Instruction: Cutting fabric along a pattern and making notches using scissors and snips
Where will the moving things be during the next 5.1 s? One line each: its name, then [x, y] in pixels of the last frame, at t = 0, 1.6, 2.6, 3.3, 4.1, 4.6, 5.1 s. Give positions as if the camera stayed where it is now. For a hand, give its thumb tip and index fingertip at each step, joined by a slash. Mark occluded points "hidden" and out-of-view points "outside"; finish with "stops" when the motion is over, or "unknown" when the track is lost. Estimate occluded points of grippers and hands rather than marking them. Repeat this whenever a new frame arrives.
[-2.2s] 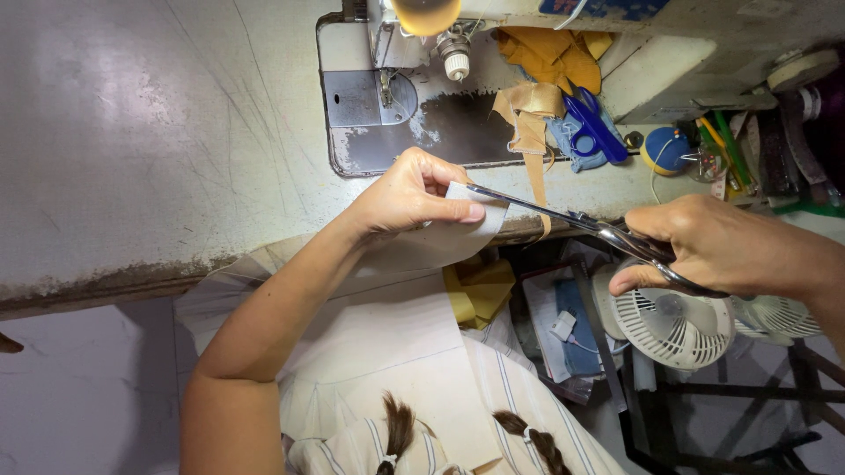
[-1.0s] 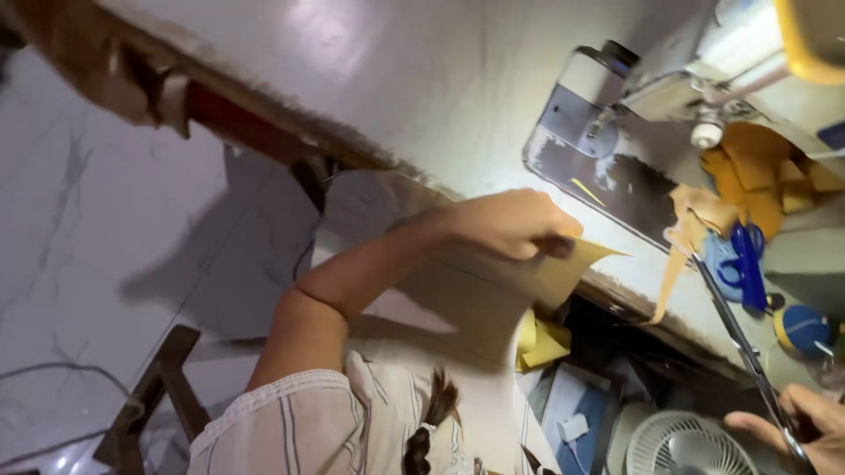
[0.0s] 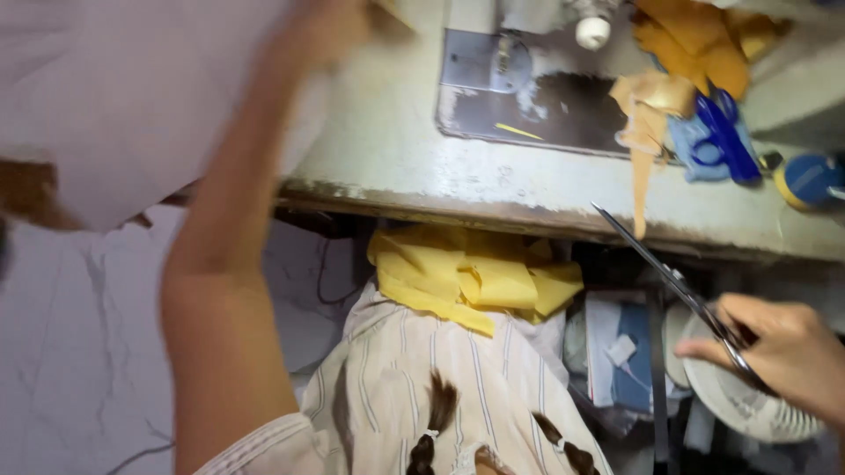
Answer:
large metal scissors: [679, 284] [606, 133] [590, 179] [596, 119] stops
blue thread snips: [726, 135] [726, 135] [726, 135] [708, 123] [496, 111] [458, 79] [426, 78]
curved yellow fabric panel with white backing: [152, 86] [95, 87] [262, 97] [244, 93] [253, 87] [246, 86] [246, 87]
left hand: [407, 40]/[401, 29] outside [360, 70]/[369, 35] [407, 63]/[402, 70] [397, 66]/[411, 72] [398, 60]/[412, 67] [401, 41]/[398, 47]
right hand: [682, 354]/[751, 346] [598, 185]/[645, 184] [593, 232]/[618, 239] [697, 145]/[729, 112] [491, 127]/[515, 112] [459, 90]/[490, 95] [426, 89]/[462, 88]

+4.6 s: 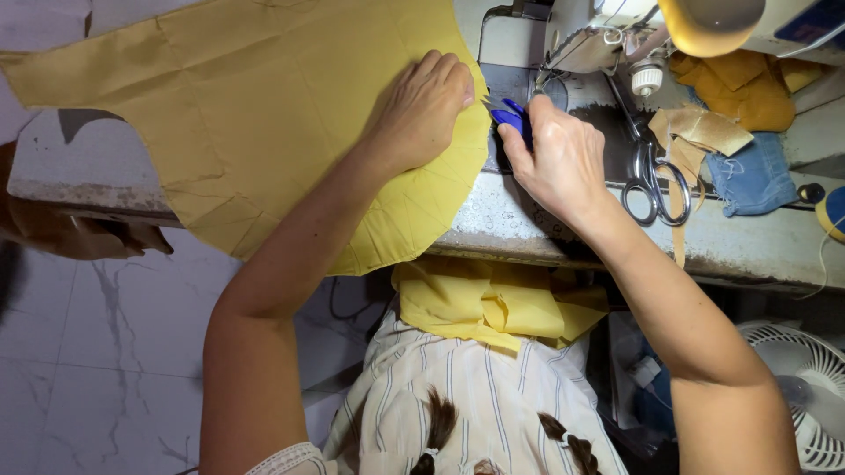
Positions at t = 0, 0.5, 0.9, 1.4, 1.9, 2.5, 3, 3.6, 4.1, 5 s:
blue thread snips: [511, 119] [480, 119] [458, 124] [451, 123] [448, 101] [435, 91] [552, 155] [571, 184] [521, 184] [466, 147]
curved yellow fabric panel with white backing: [291, 125] [289, 126] [285, 128] [285, 129] [278, 129] [271, 126] [296, 131] [296, 131] [312, 136] [304, 138]
left hand: [444, 96]/[459, 103] [447, 76]/[444, 82] [442, 76]/[441, 83] [440, 73]/[438, 79] [430, 57]/[426, 65] [418, 45]/[415, 55] [524, 217]/[531, 218] [462, 157]/[451, 175] [444, 150]/[445, 166] [436, 126]/[432, 141]
right hand: [507, 126]/[539, 131] [474, 126]/[510, 124] [456, 130]/[485, 123] [454, 126]/[480, 120] [448, 110]/[474, 93] [434, 95]/[456, 81] [542, 160]/[568, 150] [562, 191]/[570, 171] [508, 198]/[527, 169] [461, 156]/[494, 144]

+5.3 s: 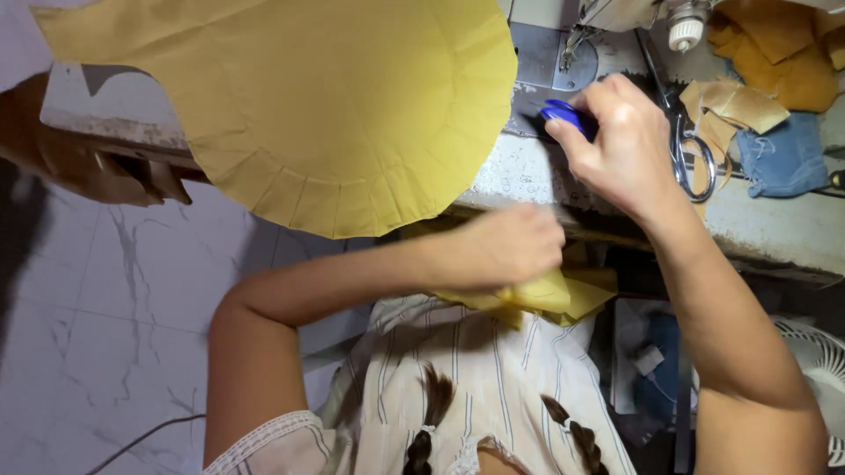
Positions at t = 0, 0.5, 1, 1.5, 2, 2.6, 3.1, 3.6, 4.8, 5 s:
blue thread snips: [564, 117] [565, 148] [521, 175] [509, 177] [518, 154] [497, 124] [563, 140] [558, 155] [497, 146] [531, 138]
curved yellow fabric panel with white backing: [333, 90] [333, 90] [347, 97] [344, 99] [342, 103] [351, 100] [351, 103] [356, 124] [360, 118] [352, 120]
left hand: [552, 253]/[547, 255] [451, 156]/[445, 167] [446, 141]/[456, 160] [447, 140]/[452, 162] [449, 126]/[454, 141] [465, 122]/[477, 87] [521, 223]/[505, 232] [482, 172]/[485, 164] [480, 128]/[482, 137] [466, 98]/[466, 105]
right hand: [555, 122]/[579, 115] [554, 161]/[577, 139] [512, 192]/[529, 161] [507, 193]/[528, 168] [509, 164]/[542, 151] [494, 134]/[523, 125] [551, 152]/[577, 129] [548, 172]/[567, 144] [493, 159]/[517, 145] [525, 146]/[548, 135]

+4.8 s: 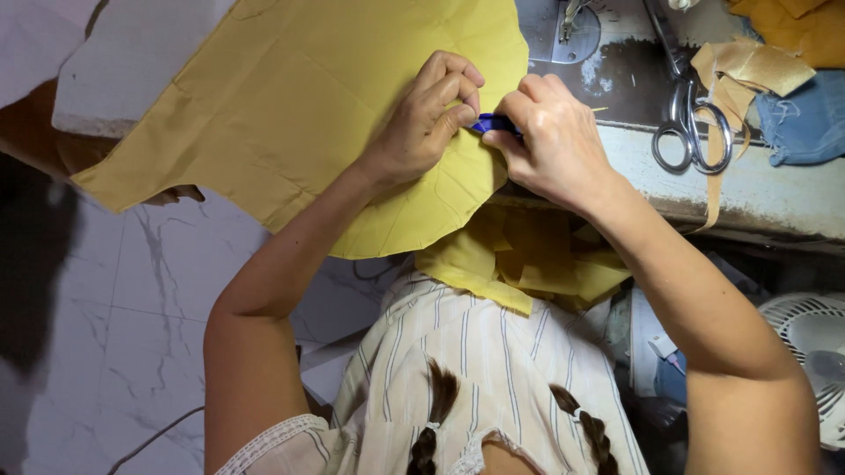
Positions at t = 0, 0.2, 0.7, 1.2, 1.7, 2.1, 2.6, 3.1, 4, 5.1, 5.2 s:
blue thread snips: [492, 124] [527, 113] [609, 146] [544, 133] [507, 123] [527, 179] [527, 188] [579, 167] [532, 151] [476, 128] [473, 126]
curved yellow fabric panel with white backing: [346, 103] [343, 106] [367, 93] [369, 88] [365, 92] [369, 98] [371, 93] [372, 92] [371, 87] [334, 86] [333, 85]
left hand: [468, 105]/[472, 115] [457, 75]/[457, 82] [471, 140]/[469, 145] [460, 112]/[459, 130] [464, 114]/[458, 128] [426, 150]/[440, 165] [498, 173]/[483, 173] [558, 283]/[557, 287] [435, 136]/[438, 147] [430, 134]/[422, 138] [431, 146]/[426, 153]
right hand: [488, 138]/[513, 122] [521, 122]/[545, 109] [596, 160]/[615, 130] [537, 149]/[563, 119] [509, 133]/[534, 122] [526, 197]/[540, 167] [528, 201]/[541, 182] [570, 184]/[594, 156] [524, 168]/[551, 139] [479, 138]/[505, 128] [478, 141]/[502, 131]

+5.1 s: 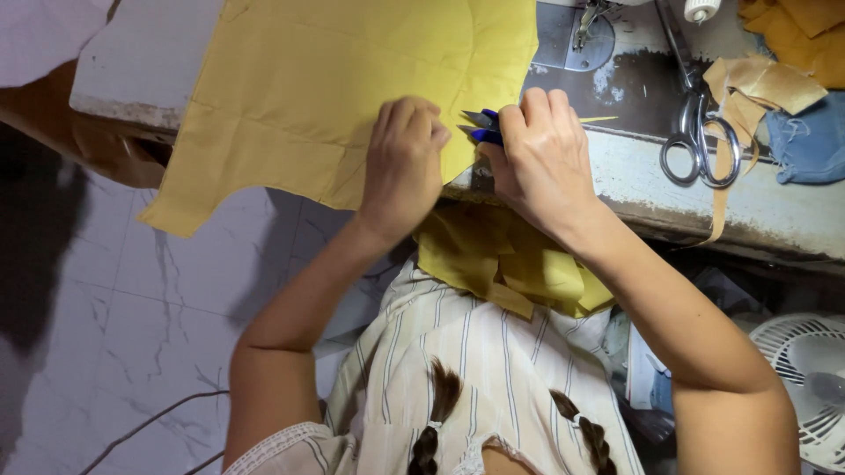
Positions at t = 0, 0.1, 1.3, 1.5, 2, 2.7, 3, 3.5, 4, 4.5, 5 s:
blue thread snips: [487, 128] [485, 126] [473, 116] [488, 154] [490, 173] [595, 136] [600, 139] [596, 142] [587, 146] [591, 143] [534, 110]
curved yellow fabric panel with white backing: [350, 79] [349, 78] [346, 84] [346, 85] [348, 77] [352, 59] [360, 61] [358, 69] [341, 68] [340, 102] [347, 63]
left hand: [442, 132]/[434, 135] [442, 144]/[437, 150] [439, 141]/[436, 150] [433, 136]/[434, 144] [434, 138]/[435, 148] [514, 157]/[532, 146] [503, 83]/[507, 90] [503, 290]/[558, 268] [396, 154]/[373, 122] [426, 261]/[414, 202] [479, 87]/[486, 98]
right hand: [490, 138]/[517, 130] [489, 141]/[513, 132] [473, 124]/[499, 126] [484, 164]/[511, 153] [489, 185]/[507, 174] [572, 142]/[598, 129] [578, 145]/[602, 131] [575, 145]/[601, 130] [573, 150]/[596, 134] [573, 148]/[597, 131] [521, 124]/[547, 97]

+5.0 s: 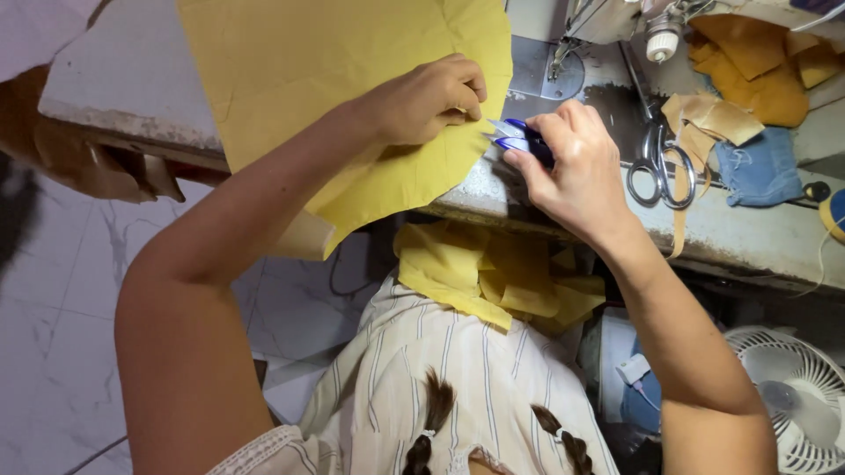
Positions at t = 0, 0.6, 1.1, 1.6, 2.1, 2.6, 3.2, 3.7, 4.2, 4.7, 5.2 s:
blue thread snips: [520, 137] [505, 152] [493, 109] [491, 103] [525, 123] [473, 134] [470, 129] [483, 163] [480, 191] [535, 163] [482, 168]
curved yellow fabric panel with white backing: [343, 86] [345, 98] [339, 90] [338, 97] [348, 102] [347, 100] [348, 100] [349, 105] [349, 108] [353, 116] [353, 116]
left hand: [469, 115]/[475, 125] [453, 103]/[455, 117] [439, 77]/[441, 89] [457, 87]/[455, 94] [533, 326]/[546, 301] [433, 150]/[439, 151] [439, 157]/[435, 159] [435, 157]/[429, 164] [440, 155]/[433, 163] [518, 293]/[520, 296] [427, 311]/[444, 300]
right hand: [509, 150]/[532, 127] [502, 166]/[527, 151] [487, 127]/[515, 106] [484, 114]/[512, 107] [516, 134]/[544, 113] [479, 147]/[502, 139] [469, 141]/[496, 132] [474, 175]/[505, 162] [484, 205]/[496, 186] [526, 172]/[551, 156] [472, 183]/[485, 157]

